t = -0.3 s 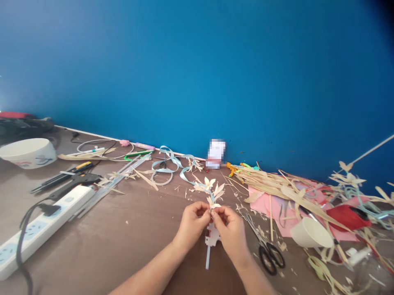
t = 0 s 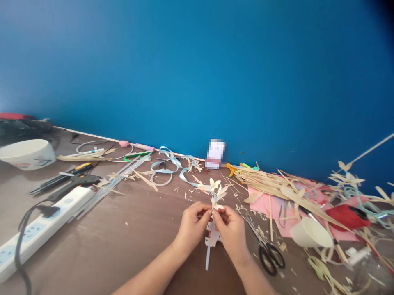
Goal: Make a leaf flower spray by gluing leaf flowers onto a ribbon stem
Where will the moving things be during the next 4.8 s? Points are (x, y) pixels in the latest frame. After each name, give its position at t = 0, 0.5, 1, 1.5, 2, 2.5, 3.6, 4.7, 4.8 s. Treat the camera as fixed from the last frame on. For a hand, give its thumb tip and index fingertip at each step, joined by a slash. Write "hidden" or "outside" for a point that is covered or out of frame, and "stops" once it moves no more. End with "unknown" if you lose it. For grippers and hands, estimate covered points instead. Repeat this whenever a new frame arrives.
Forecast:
left hand: (212, 210)/(217, 210) (214, 213)/(219, 208) (214, 213)/(219, 209) (211, 221)/(222, 206) (215, 214)/(220, 208) (215, 211)/(213, 213) (217, 213)/(218, 210) (215, 210)/(213, 212) (215, 209)/(212, 211)
right hand: (214, 211)/(213, 215) (214, 211)/(213, 214) (215, 212)/(214, 215) (218, 211)/(219, 213) (216, 211)/(221, 213) (214, 213)/(217, 215) stops

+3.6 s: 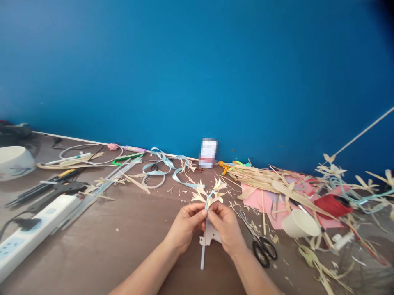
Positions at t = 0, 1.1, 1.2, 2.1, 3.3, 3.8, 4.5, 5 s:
leaf flower spray with blue ribbon stem: (207, 200) (200, 197) (200, 197) (199, 198) (203, 197) (201, 194) (205, 197) (205, 197)

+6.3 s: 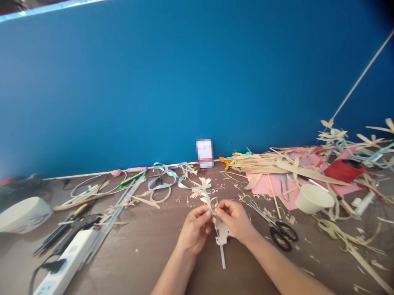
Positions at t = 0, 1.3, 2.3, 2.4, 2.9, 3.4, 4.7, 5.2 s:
leaf flower spray with blue ribbon stem: (206, 197) (205, 198) (205, 198) (205, 198) (205, 197) (193, 190) (208, 198) (208, 199)
left hand: (214, 211)/(216, 207) (212, 211)/(214, 208) (213, 210)/(215, 208) (213, 211)/(215, 208) (213, 211)/(214, 209) (200, 203)/(200, 202) (214, 211)/(215, 210) (213, 210)/(215, 208)
right hand: (214, 209)/(216, 215) (214, 209)/(216, 215) (214, 209)/(215, 214) (214, 209)/(215, 215) (214, 210)/(215, 215) (227, 194)/(226, 198) (216, 211)/(218, 220) (216, 210)/(216, 220)

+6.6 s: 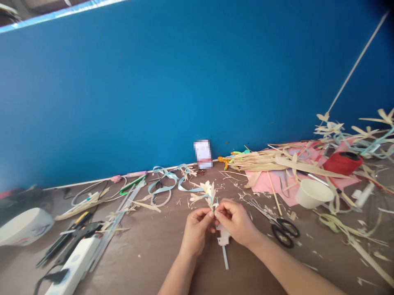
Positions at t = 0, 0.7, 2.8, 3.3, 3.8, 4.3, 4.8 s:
leaf flower spray with blue ribbon stem: (210, 200) (212, 201) (201, 202) (197, 201) stops
white hot glue gun: (223, 234) (223, 234) (244, 211) (230, 228) (227, 234) (225, 239) (223, 243)
left hand: (216, 212)/(217, 213) (214, 211)/(212, 213) (205, 208)/(205, 211) (201, 210)/(200, 212) stops
right hand: (217, 212)/(217, 219) (217, 212)/(217, 218) (242, 225)/(238, 212) (229, 237)/(227, 234) unknown

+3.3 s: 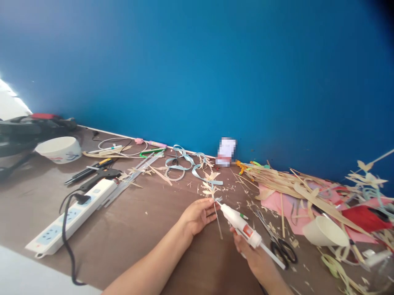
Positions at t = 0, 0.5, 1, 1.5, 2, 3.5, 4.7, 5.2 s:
white hot glue gun: (241, 226) (236, 230) (231, 233) (228, 235) (228, 237) (228, 235) (232, 226) (230, 230)

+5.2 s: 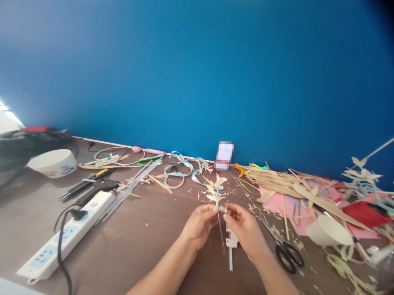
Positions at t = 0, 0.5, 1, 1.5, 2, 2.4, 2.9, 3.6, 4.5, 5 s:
leaf flower spray with blue ribbon stem: (217, 197) (218, 196) (219, 197) (219, 197) (219, 198) (218, 197) (223, 201) (226, 203) stops
left hand: (219, 208)/(217, 211) (221, 208)/(220, 212) (221, 207)/(220, 213) (221, 209)/(219, 210) (223, 209)/(220, 212) (223, 209)/(219, 211) (226, 213)/(224, 216) (227, 215)/(224, 217) (230, 219)/(230, 215) (233, 227)/(232, 213)
right hand: (226, 214)/(224, 206) (225, 208)/(221, 208) (225, 208)/(224, 215) (225, 210)/(224, 217) (227, 211)/(226, 218) (235, 205)/(231, 209) (226, 211)/(227, 217) (227, 213)/(228, 219) stops

